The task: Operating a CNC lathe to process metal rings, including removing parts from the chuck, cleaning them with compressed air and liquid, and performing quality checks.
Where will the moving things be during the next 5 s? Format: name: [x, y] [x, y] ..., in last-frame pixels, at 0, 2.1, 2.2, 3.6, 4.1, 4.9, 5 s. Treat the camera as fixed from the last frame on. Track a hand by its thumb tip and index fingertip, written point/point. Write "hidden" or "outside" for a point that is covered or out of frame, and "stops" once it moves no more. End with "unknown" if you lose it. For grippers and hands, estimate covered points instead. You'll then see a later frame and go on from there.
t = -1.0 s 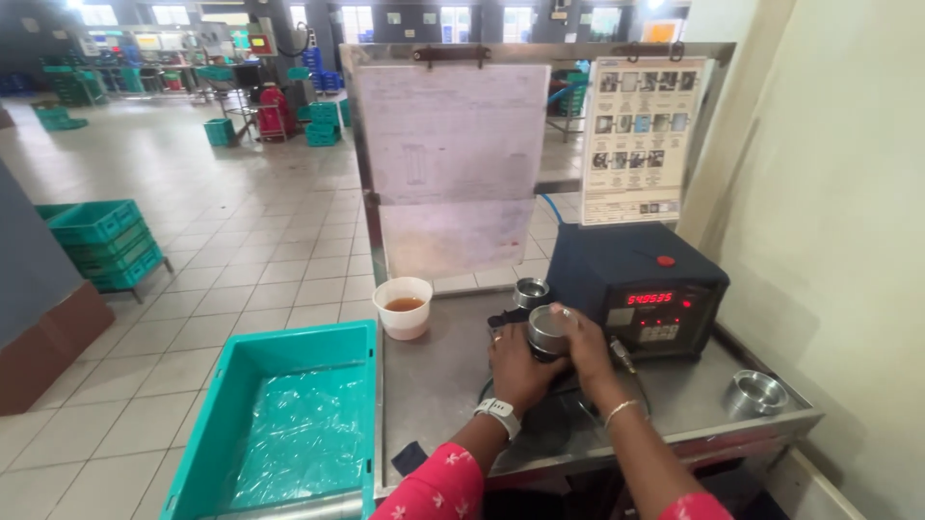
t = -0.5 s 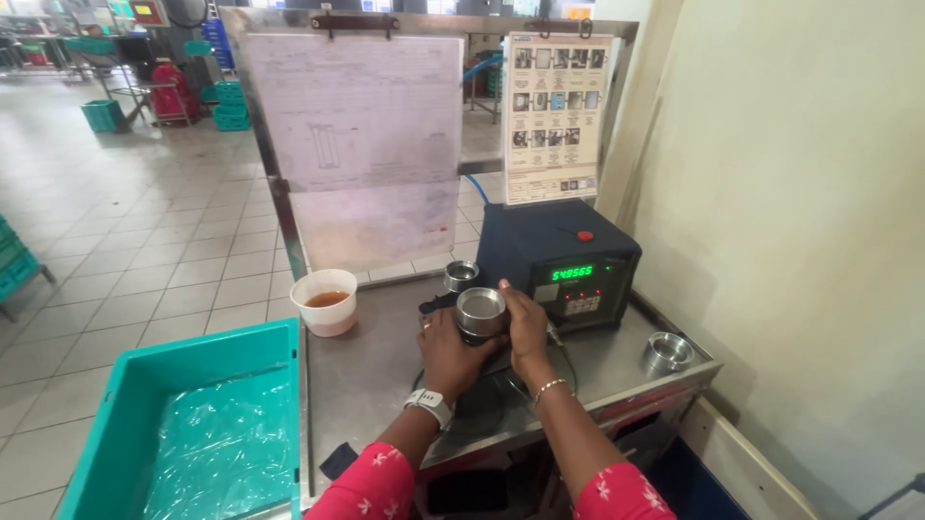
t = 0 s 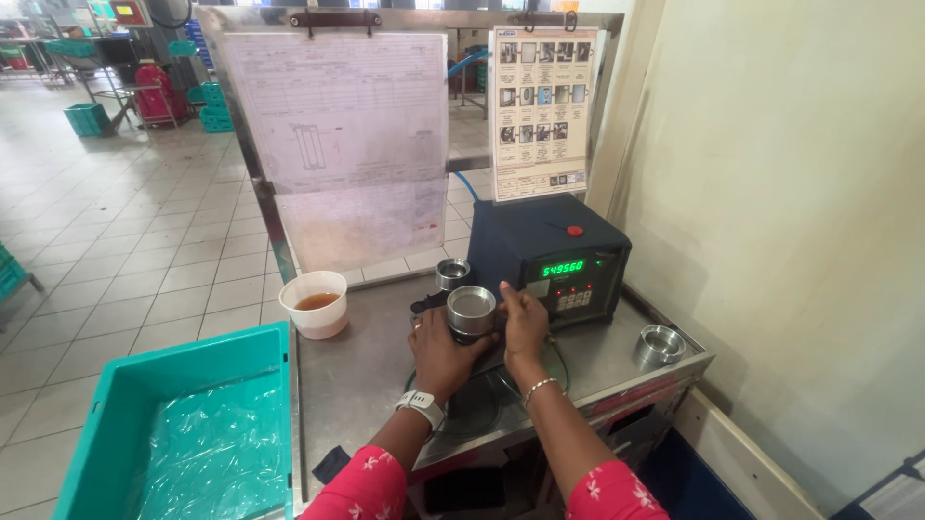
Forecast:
left hand: [493, 339]/[452, 312] outside outside unknown

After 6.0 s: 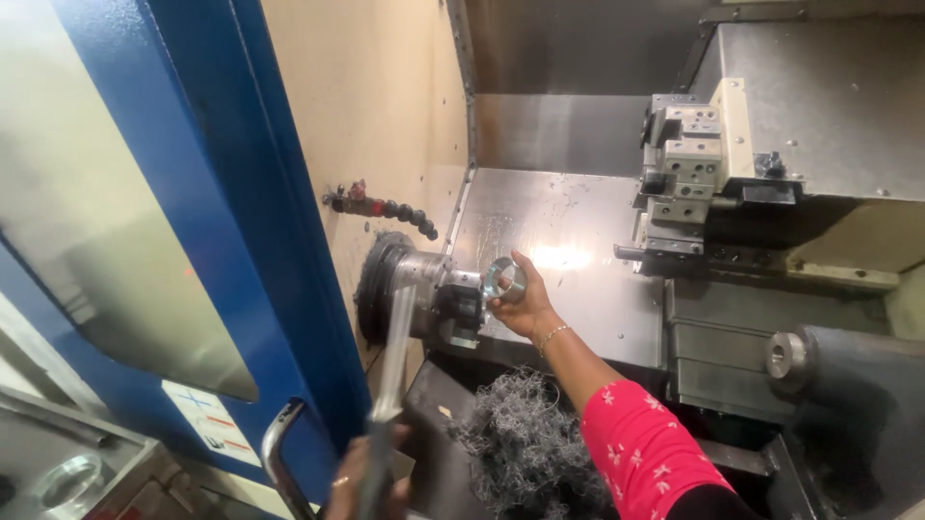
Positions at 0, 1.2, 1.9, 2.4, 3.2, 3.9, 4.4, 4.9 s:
black air gun with blue hose: [376, 462] [511, 348] [499, 359] [319, 354] [299, 348] [285, 340] [284, 347] [282, 333]
shiny metal ring: [504, 280] [562, 358] [521, 305] [502, 303] [486, 295] [482, 291] [484, 290] [475, 274]
machined metal ring: [487, 293] [585, 376] [543, 318] [515, 317] hidden hidden hidden hidden
left hand: [410, 462]/[395, 428] [491, 371]/[489, 357] [483, 386]/[476, 368] [349, 405]/[346, 381] [334, 382]/[325, 359] [323, 378]/[319, 355] [324, 379]/[322, 357] [323, 364]/[322, 345]
right hand: [520, 249]/[495, 272] [568, 344]/[558, 352] [533, 291]/[528, 304] [507, 288]/[502, 299] [487, 288]/[487, 290] [484, 285]/[482, 290] stops

